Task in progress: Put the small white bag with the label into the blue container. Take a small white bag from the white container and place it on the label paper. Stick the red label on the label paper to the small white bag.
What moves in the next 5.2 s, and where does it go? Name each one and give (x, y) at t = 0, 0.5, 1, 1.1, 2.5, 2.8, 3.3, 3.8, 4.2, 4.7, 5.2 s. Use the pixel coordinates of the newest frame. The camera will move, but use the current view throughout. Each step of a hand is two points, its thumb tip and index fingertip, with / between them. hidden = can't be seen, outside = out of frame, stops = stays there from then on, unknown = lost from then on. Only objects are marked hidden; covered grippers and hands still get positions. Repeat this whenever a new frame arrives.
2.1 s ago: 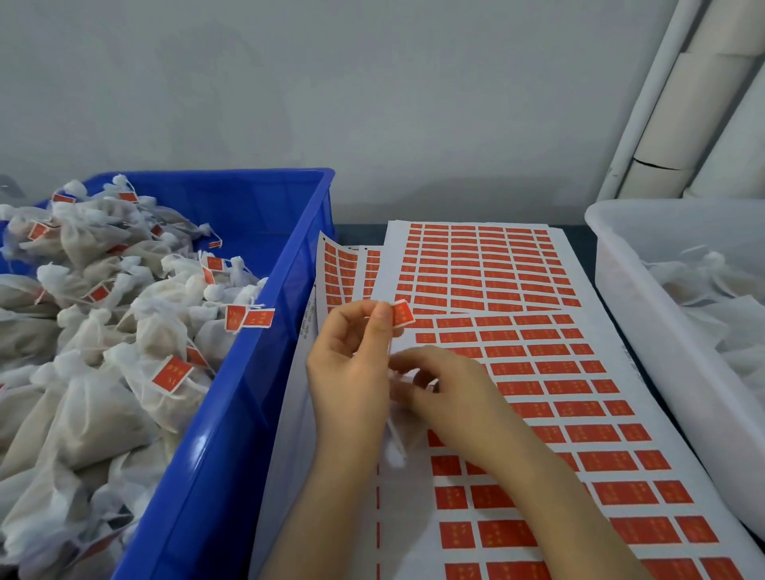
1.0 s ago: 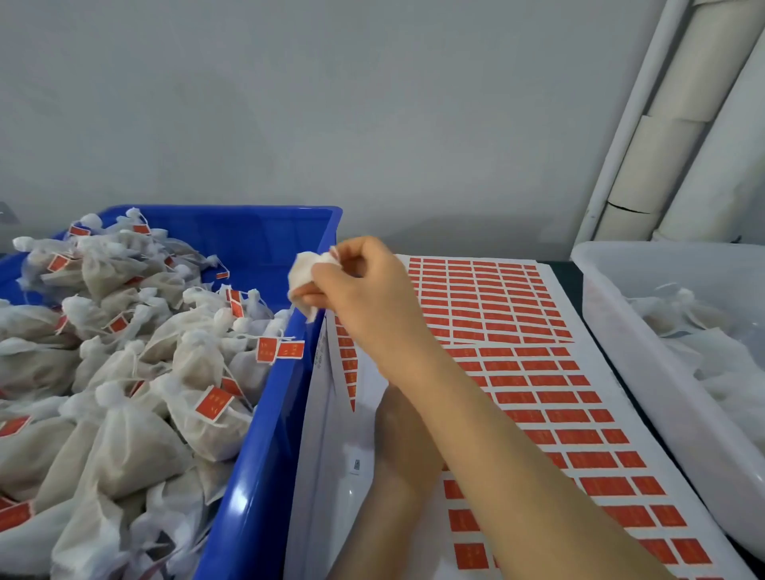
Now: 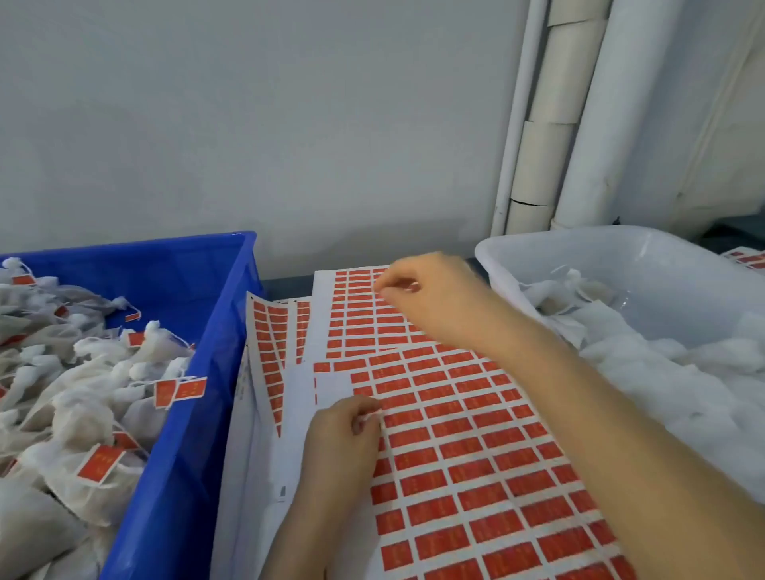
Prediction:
small white drawstring bag: hidden (695, 418) (703, 426) (704, 418) (373, 400) (378, 412) (373, 409) (372, 415) (378, 418) (387, 424) (404, 443)
left hand: (377, 402)/(382, 390) (403, 422)/(388, 393) (402, 422)/(387, 393) (401, 422)/(388, 393) (395, 375)/(371, 375) (387, 376)/(374, 380) (377, 372)/(366, 382) (396, 382)/(387, 393) (403, 396)/(398, 401) (423, 393)/(421, 383) (402, 398)/(408, 415)
right hand: (373, 284)/(361, 288) (641, 370)/(634, 349) (682, 408)/(681, 397) (677, 390)/(678, 389) (382, 353)/(385, 349) (400, 370)/(400, 367) (398, 368)/(397, 360) (396, 370)/(400, 373) (424, 356)/(419, 358) (442, 338)/(422, 346) (441, 337)/(425, 353)

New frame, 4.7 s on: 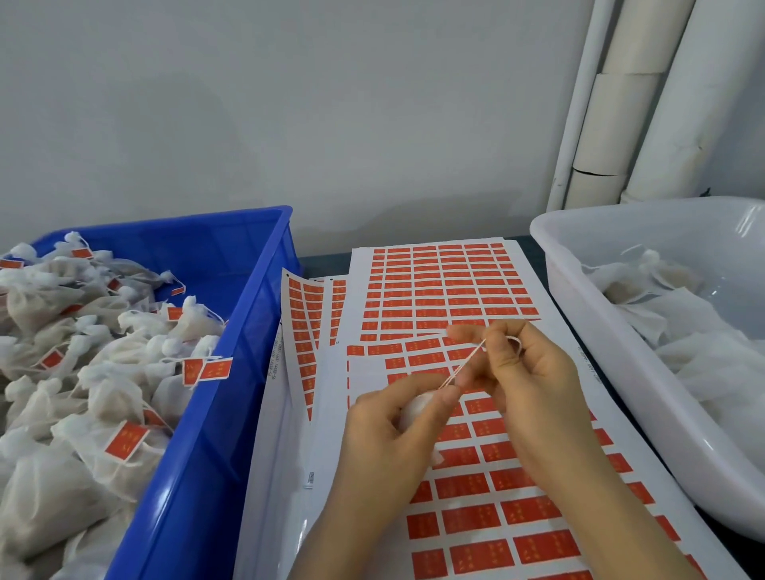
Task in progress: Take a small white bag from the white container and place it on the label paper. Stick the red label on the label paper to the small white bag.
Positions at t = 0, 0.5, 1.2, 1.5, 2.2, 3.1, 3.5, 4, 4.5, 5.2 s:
small white drawstring bag: (421, 419) (439, 440) (421, 433) (421, 425) (417, 389) (413, 419) (409, 426) (421, 432) stops
left hand: (464, 389)/(461, 376) (439, 392)/(445, 409) (413, 374)/(443, 395) (426, 376)/(436, 369) (403, 368)/(452, 386) (393, 377)/(413, 412) (417, 410)/(425, 437) (406, 384)/(412, 400) (395, 395)/(401, 404) (401, 382)/(400, 379)
right hand: (489, 326)/(464, 334) (487, 325)/(468, 343) (424, 380)/(409, 373) (419, 379)/(417, 375) (422, 378)/(419, 368) (417, 391)/(415, 398) (415, 425)/(395, 438) (408, 403)/(408, 414) (397, 420)/(398, 424) (398, 408)/(393, 407)

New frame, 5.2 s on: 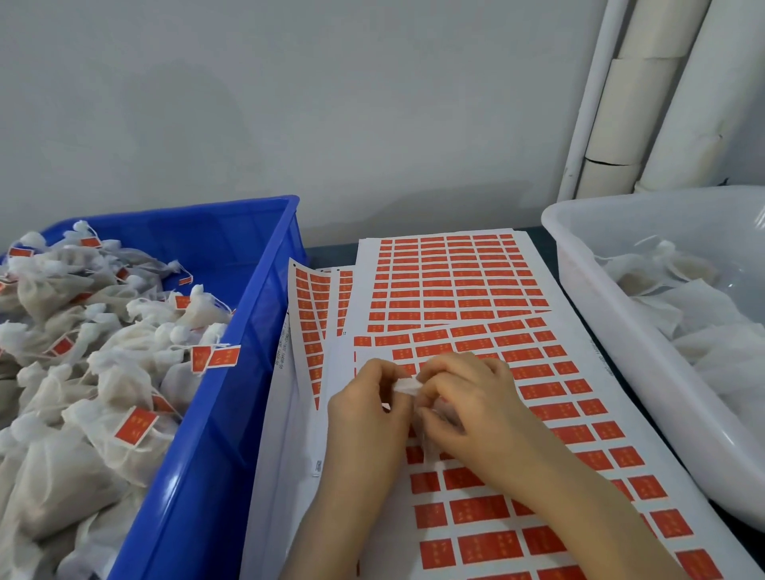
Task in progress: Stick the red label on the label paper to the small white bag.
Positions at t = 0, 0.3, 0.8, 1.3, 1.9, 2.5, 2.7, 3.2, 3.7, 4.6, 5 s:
small white drawstring bag: (428, 425) (430, 415) (424, 403) (422, 412) (416, 406) (416, 406) (418, 408) (426, 413) (444, 423) (426, 425) (434, 423)
left hand: (410, 373)/(409, 369) (408, 368)/(411, 350) (408, 352)/(404, 347) (396, 363)/(407, 382) (397, 371)/(414, 375) (400, 356)/(404, 362) (398, 358)/(401, 359) (414, 361)/(429, 356) (420, 369)/(440, 372) (418, 360)/(443, 366) (425, 361)/(444, 369)
right hand: (407, 398)/(401, 397) (422, 376)/(424, 380) (418, 371)/(401, 350) (419, 384)/(404, 373) (426, 396)/(414, 372) (413, 381)/(399, 349) (412, 382)/(400, 365) (425, 364)/(410, 356) (431, 374)/(432, 371) (425, 365)/(423, 360) (426, 362)/(433, 369)

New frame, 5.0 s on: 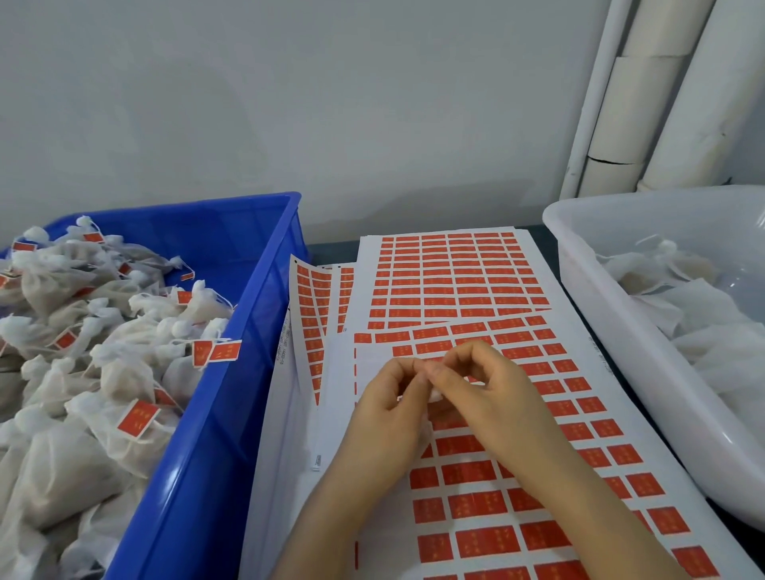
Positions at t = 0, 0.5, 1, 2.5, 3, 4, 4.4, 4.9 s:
small white drawstring bag: (433, 419) (429, 435) (450, 439) (453, 466) (460, 474) (415, 465) (386, 443) (383, 430)
sheet of red labels: (485, 457) (485, 457) (485, 457) (485, 457) (485, 457) (485, 457) (485, 457) (438, 397)
left hand: (424, 357)/(443, 365) (435, 365)/(454, 367) (475, 395)/(461, 356) (474, 394)/(492, 432) (462, 376)/(483, 383) (362, 353)/(372, 362) (333, 334)/(334, 336) (334, 320)/(341, 323)
right hand: (425, 358)/(433, 365) (429, 353)/(423, 343) (463, 339)/(446, 354) (492, 321)/(486, 327) (449, 346)/(440, 356) (364, 328)/(368, 305) (370, 313)/(365, 311) (350, 300)/(377, 292)

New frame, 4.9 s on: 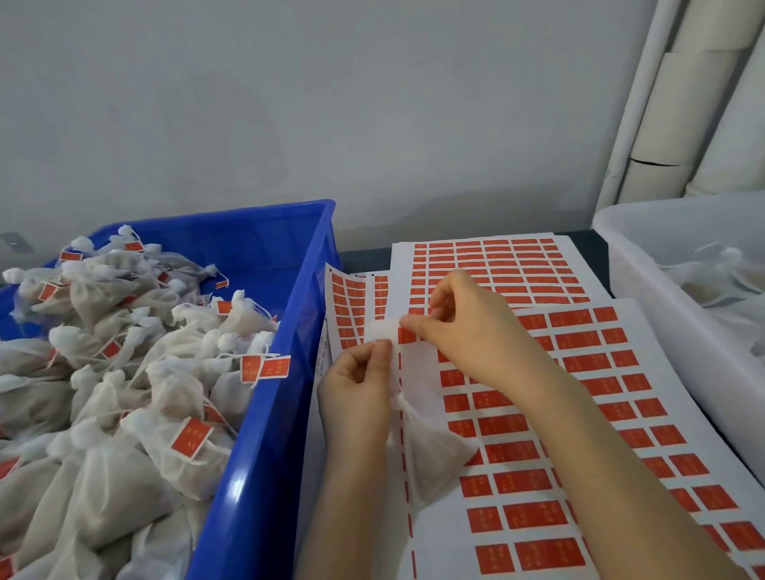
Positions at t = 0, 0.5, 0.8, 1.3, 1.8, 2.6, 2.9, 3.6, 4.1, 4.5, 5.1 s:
small white drawstring bag: (433, 452) (433, 451) (432, 451) (431, 456) (431, 455) (429, 456) (429, 454) (428, 450) (434, 449) (436, 454) (459, 453)
red label: (409, 334) (413, 329) (414, 329) (414, 331) (421, 333) (417, 335) (424, 332) (493, 294) (465, 266) (459, 282) (469, 338)
sheet of red labels: (520, 431) (525, 434) (525, 435) (525, 434) (526, 431) (523, 435) (524, 438) (542, 475) stops
left hand: (379, 334)/(385, 336) (382, 336)/(388, 336) (382, 336)/(386, 337) (383, 338)/(387, 336) (388, 339)/(390, 340) (382, 339)/(384, 338) (377, 337)/(381, 342) (381, 330)/(381, 330) (410, 330)/(410, 324) (420, 331)/(422, 319) (458, 341)/(471, 331)
right hand: (396, 313)/(424, 306) (391, 337)/(402, 331) (396, 338)/(401, 330) (396, 338)/(399, 329) (402, 342)/(400, 328) (394, 345)/(404, 339) (409, 338)/(417, 343) (491, 290)/(492, 291) (473, 243)/(465, 245) (466, 270)/(457, 221) (472, 342)/(487, 291)

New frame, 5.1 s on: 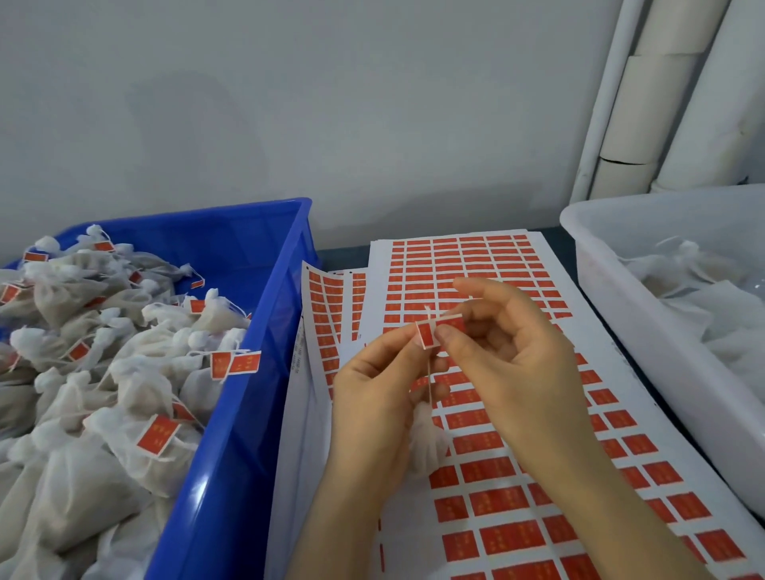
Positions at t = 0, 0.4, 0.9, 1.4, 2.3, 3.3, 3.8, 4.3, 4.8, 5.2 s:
red label: (440, 331) (442, 330) (440, 336) (452, 329) (452, 358) (451, 338) (439, 340) (435, 334) stops
left hand: (425, 333)/(439, 324) (426, 338)/(443, 324) (426, 335)/(441, 322) (448, 344)/(457, 318) (451, 348)/(463, 353) (456, 356)/(447, 321) (433, 340)/(438, 341) (424, 338)/(429, 330) stops
right hand: (435, 332)/(450, 283) (435, 329)/(452, 286) (433, 336)/(447, 294) (441, 322)/(459, 295) (450, 340)/(449, 339) (457, 331)/(459, 336) (483, 308)/(466, 290) (445, 339)/(438, 321) (449, 339)/(441, 324) (444, 334)/(444, 326)

